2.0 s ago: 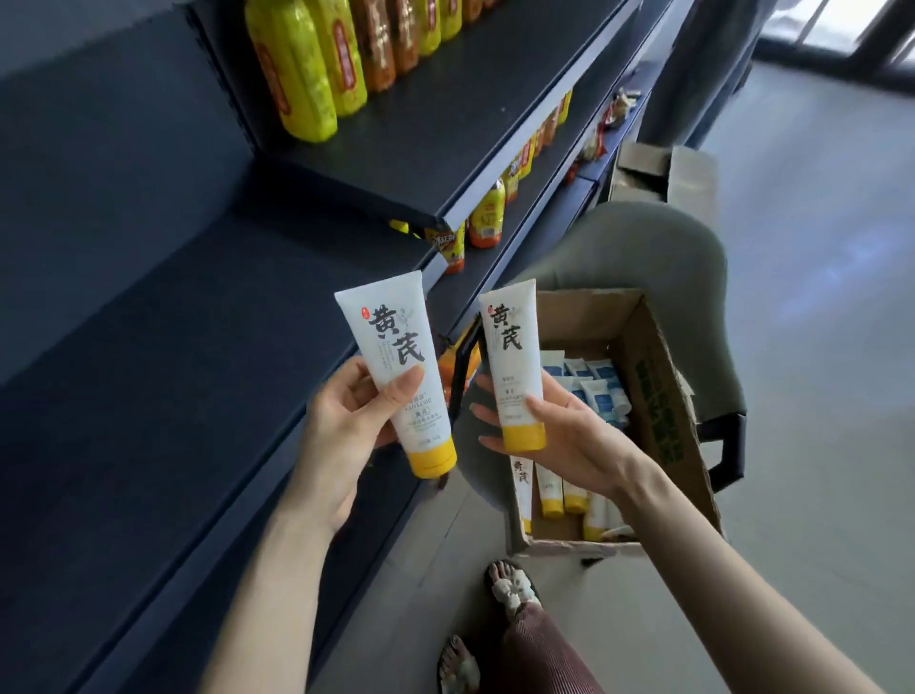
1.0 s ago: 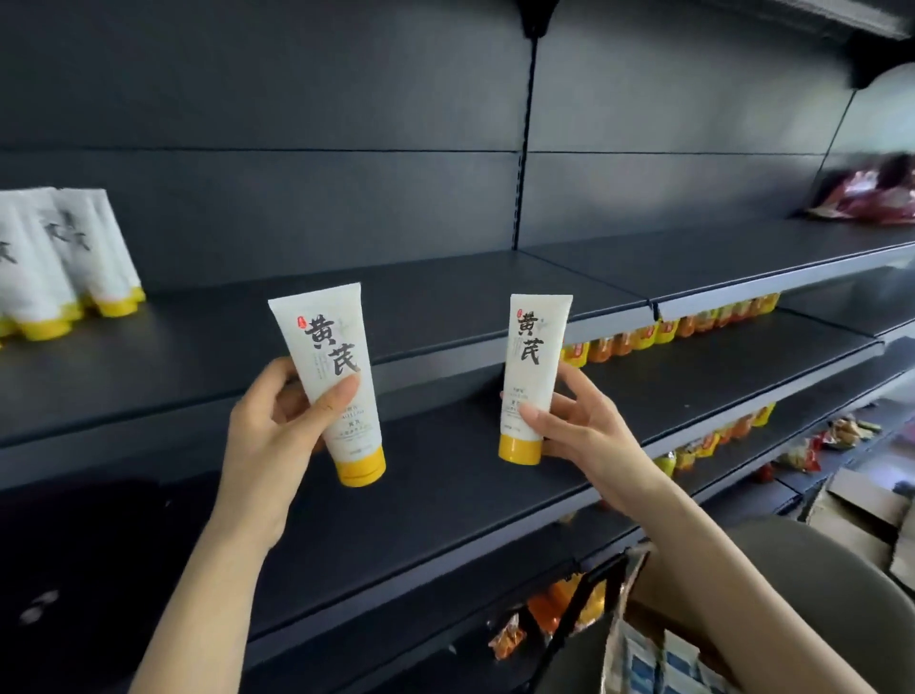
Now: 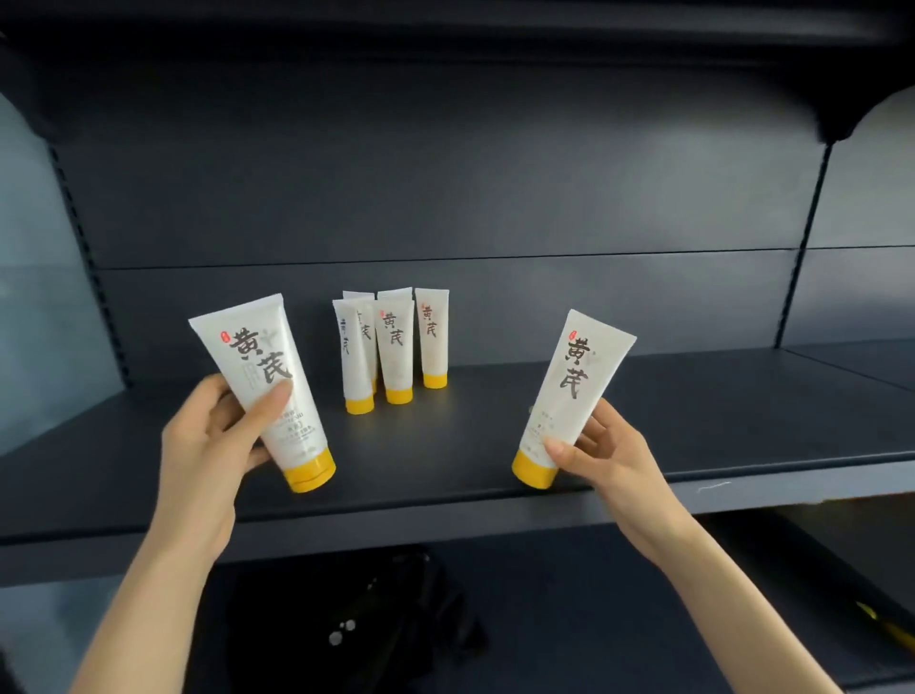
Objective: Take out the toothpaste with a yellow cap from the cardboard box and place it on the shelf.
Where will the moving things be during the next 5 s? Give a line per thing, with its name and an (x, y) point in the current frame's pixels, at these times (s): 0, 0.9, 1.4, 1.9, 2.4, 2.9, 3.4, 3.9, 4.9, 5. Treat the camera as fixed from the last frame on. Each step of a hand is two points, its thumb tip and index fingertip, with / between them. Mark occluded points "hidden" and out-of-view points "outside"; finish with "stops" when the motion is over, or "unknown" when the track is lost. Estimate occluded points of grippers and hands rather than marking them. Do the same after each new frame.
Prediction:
white tube with yellow cap: (572, 398) (432, 352) (434, 349) stops
white tube with yellow cap: (269, 392) (238, 358) (267, 372) (282, 346) (337, 335) (336, 338) (333, 372) (335, 368) (357, 374) (357, 374)
left hand: (279, 385)/(270, 365) (255, 369)/(247, 342) (283, 385)/(275, 357) (304, 356)/(295, 335) (370, 350)/(354, 335) (301, 372)/(295, 349) (213, 446)/(206, 403) (196, 468)/(194, 419) (442, 511)/(401, 434) (510, 530)/(455, 446)
right hand: (539, 446)/(545, 395) (424, 377)/(431, 348) (429, 371)/(437, 346) (422, 343)/(436, 303) (357, 401)/(376, 326) (336, 387)/(360, 326) (329, 406)/(354, 368) (331, 401)/(365, 373) (702, 510)/(711, 439) (785, 544)/(792, 468)

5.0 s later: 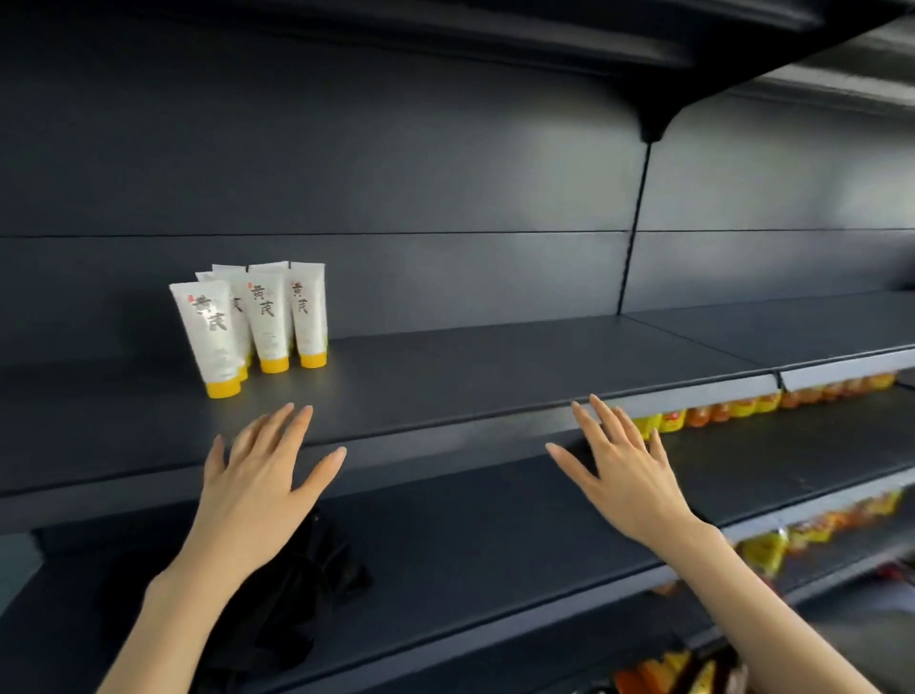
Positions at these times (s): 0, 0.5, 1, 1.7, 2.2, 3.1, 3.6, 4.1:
left hand: (336, 454)/(306, 397) (580, 542)/(517, 483) (689, 602)/(647, 536) (738, 685)/(719, 642) outside outside outside outside
right hand: (553, 447)/(575, 396) (781, 565)/(793, 506) outside outside outside outside outside outside

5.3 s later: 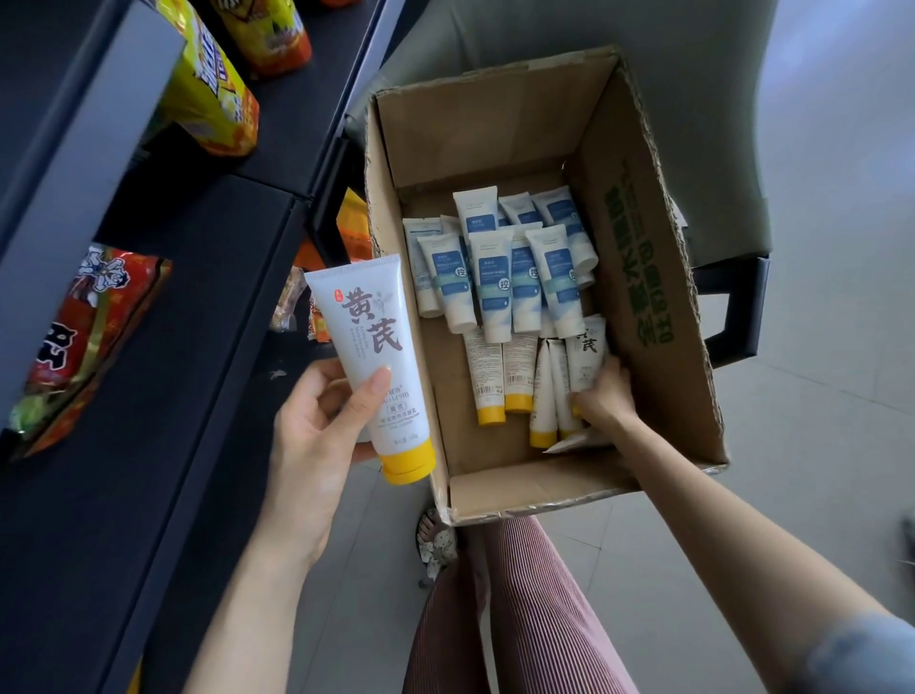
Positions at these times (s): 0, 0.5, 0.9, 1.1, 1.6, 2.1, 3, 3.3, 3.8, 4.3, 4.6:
white tube with yellow cap: (377, 368) (356, 375) (287, 400) (160, 468) hidden hidden hidden hidden hidden hidden hidden
white tube with yellow cap: (563, 386) (572, 367) (541, 322) (499, 327) hidden hidden hidden hidden hidden hidden hidden
left hand: (392, 376)/(380, 359) (371, 376)/(361, 367) (319, 420)/(313, 361) (232, 515)/(207, 395) unknown
right hand: (571, 396)/(598, 359) (552, 392)/(568, 370) (524, 388)/(540, 326) (486, 432)/(494, 303) unknown

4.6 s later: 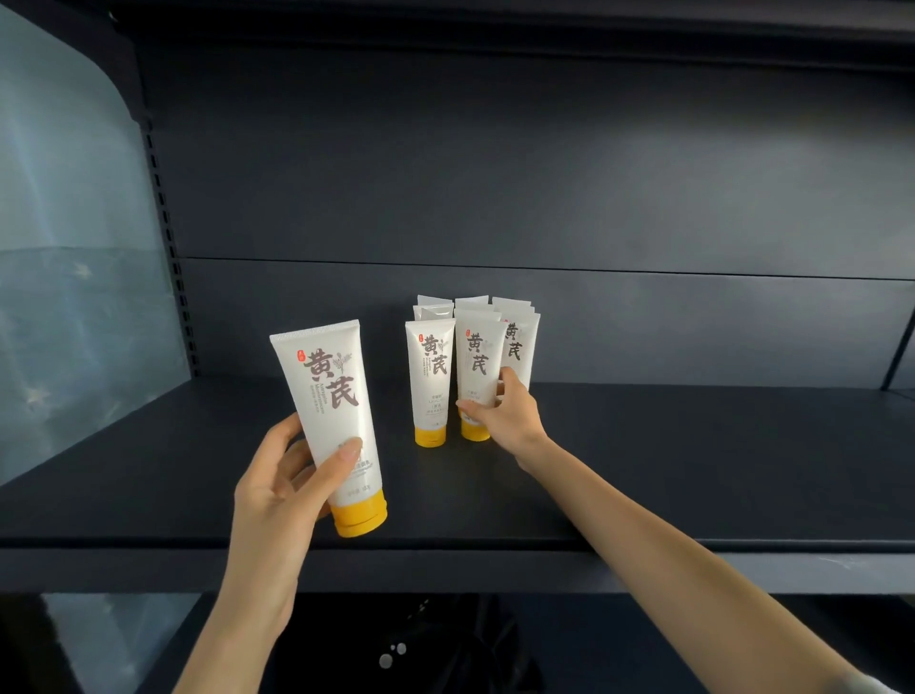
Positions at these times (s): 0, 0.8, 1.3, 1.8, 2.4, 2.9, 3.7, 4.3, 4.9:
white tube with yellow cap: (333, 426) (425, 374) (466, 383) (532, 364) (520, 377) (520, 373) (520, 373) (520, 373) hidden
left hand: (352, 456)/(331, 403) (456, 413)/(430, 362) (497, 425)/(467, 381) (403, 474)/(371, 397) (389, 475)/(365, 411) (367, 485)/(350, 416) (491, 530)/(460, 445) outside/(873, 647) outside
right hand: (461, 401)/(483, 373) (442, 466)/(461, 376) (461, 452)/(490, 367) (512, 394)/(540, 358) (505, 410)/(530, 379) (541, 405)/(567, 381) (904, 608)/(914, 514) outside outside

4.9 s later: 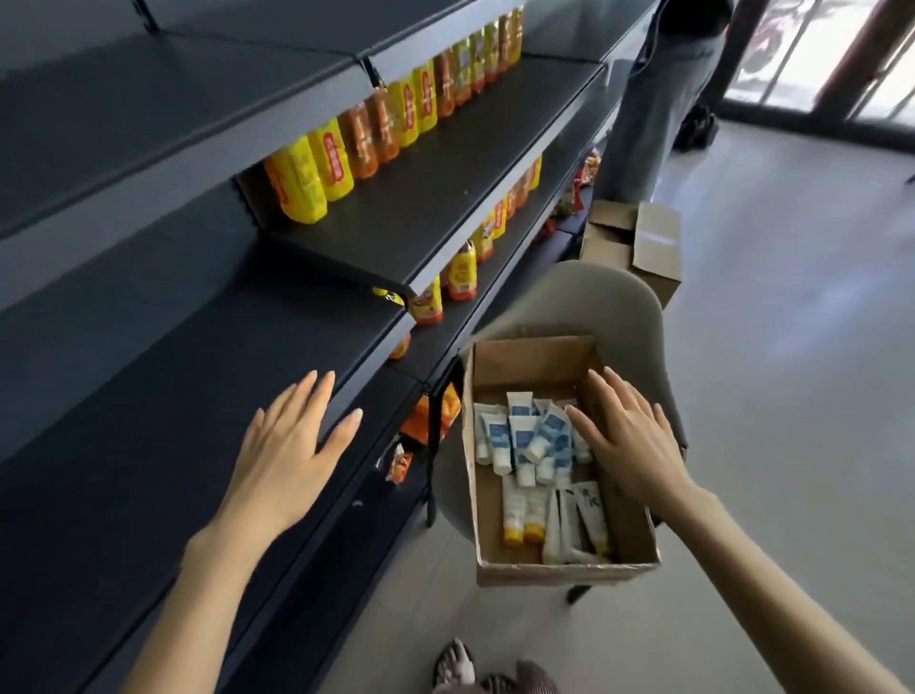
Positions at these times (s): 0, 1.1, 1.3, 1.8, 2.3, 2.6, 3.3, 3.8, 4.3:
white tube with yellow cap: (552, 527) (552, 527) (552, 527) (552, 527) (552, 527) (552, 527) (552, 527) (543, 526) (531, 519)
white tube with yellow cap: (569, 521) (569, 521) (569, 521) (559, 515) (536, 449) (504, 450) (467, 430) (472, 439) (470, 449)
left hand: (352, 410)/(327, 360) (503, 453)/(494, 423) (506, 455)/(495, 430) (510, 459)/(500, 439) (506, 447)/(503, 428) (509, 439)/(512, 438) (479, 425)/(474, 425) (485, 431)/(480, 430) (485, 460)/(480, 439)
right hand: (569, 407)/(590, 363) (565, 520)/(583, 517) (553, 527)/(577, 519) (548, 518)/(561, 508) (544, 453)/(528, 447) (518, 454)/(496, 460) (549, 480)/(549, 489) (539, 527)/(552, 535) (516, 526)/(533, 522)

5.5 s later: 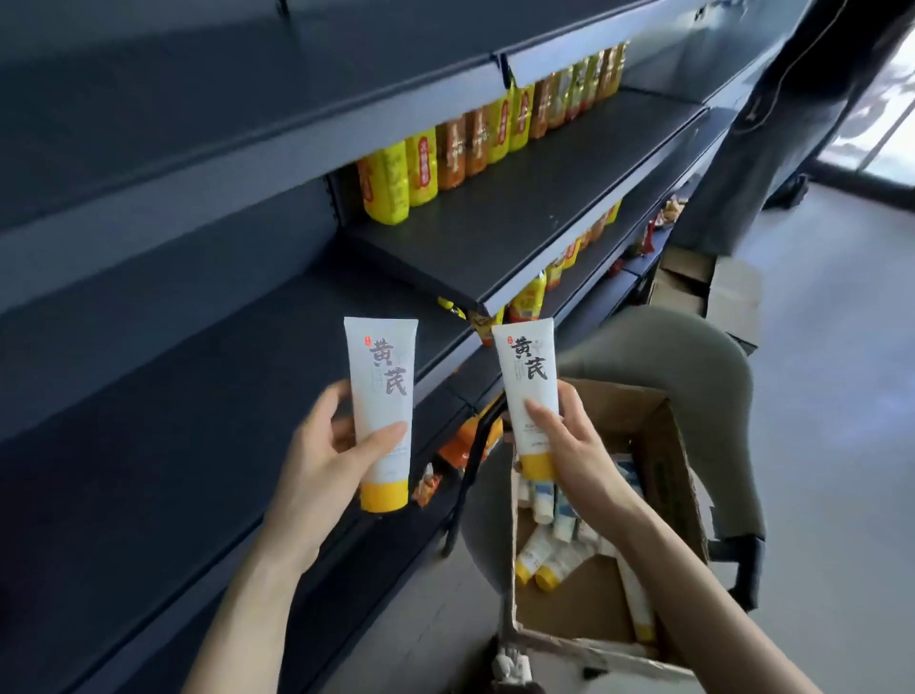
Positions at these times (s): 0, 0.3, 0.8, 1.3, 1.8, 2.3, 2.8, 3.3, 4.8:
white tube with yellow cap: (530, 398) (499, 305) (377, 197) hidden hidden hidden hidden hidden hidden
white tube with yellow cap: (382, 412) (295, 355) hidden hidden hidden hidden hidden hidden hidden
left hand: (402, 427)/(384, 377) (332, 385)/(281, 305) unknown
right hand: (527, 401)/(526, 378) (489, 331)/(479, 280) (368, 274)/(329, 201) unknown

